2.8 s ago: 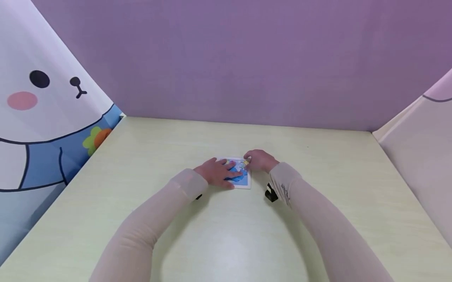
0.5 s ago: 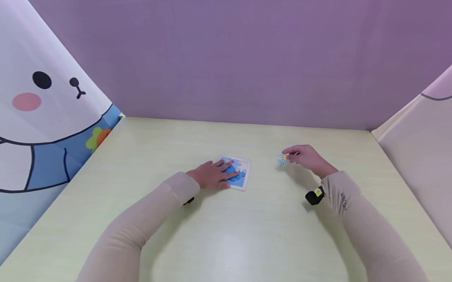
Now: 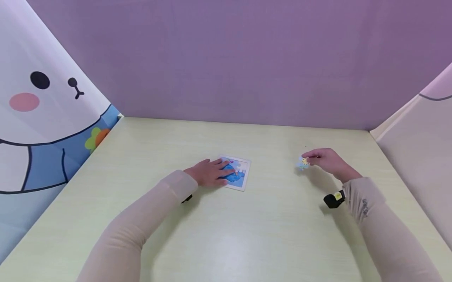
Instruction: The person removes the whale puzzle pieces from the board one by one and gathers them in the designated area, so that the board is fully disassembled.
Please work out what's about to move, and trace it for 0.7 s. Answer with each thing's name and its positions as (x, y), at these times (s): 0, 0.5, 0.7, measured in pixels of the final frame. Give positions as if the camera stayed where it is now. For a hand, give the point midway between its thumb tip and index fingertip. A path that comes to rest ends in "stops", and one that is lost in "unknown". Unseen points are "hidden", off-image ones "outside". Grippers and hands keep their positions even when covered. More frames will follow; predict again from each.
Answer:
yellow and blue puzzle piece: (303, 163) (318, 163) (323, 166)
right hand: (303, 158) (318, 158) (324, 160)

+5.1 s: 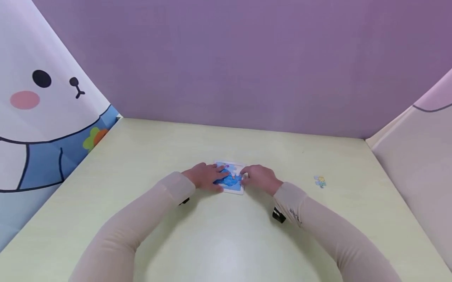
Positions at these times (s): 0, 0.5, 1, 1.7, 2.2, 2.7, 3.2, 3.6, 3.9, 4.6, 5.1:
blue and white puzzle piece: (238, 179) (238, 178) (238, 178) (237, 178) (238, 178) (238, 178) (242, 176) (255, 177) (268, 179) (301, 183) (319, 187)
right hand: (240, 179) (236, 178) (236, 178) (237, 179) (239, 176) (239, 175) (245, 173) (258, 174) (271, 176) (305, 180) (324, 185)

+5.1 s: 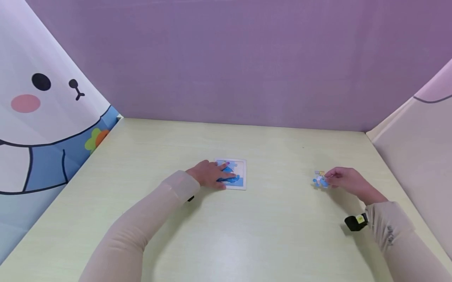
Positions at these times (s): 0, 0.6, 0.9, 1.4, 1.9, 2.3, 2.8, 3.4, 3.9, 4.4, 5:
blue and white puzzle piece: (320, 182) (329, 184) (328, 186) (327, 190) stops
right hand: (325, 180) (334, 182) (334, 183) (331, 186) (330, 187) (329, 187) (330, 187) (324, 182) (292, 180) (273, 180) (253, 181)

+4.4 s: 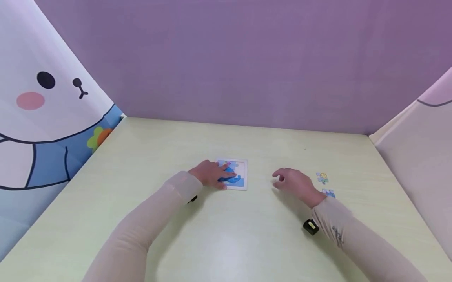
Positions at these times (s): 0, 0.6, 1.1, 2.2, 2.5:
right hand: (273, 182) (253, 182) (241, 181) stops

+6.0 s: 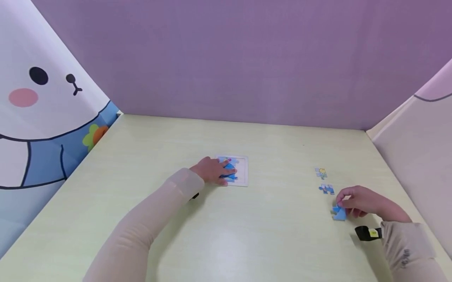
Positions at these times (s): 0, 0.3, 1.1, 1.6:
right hand: (337, 207) (334, 207) (335, 198) (310, 180)

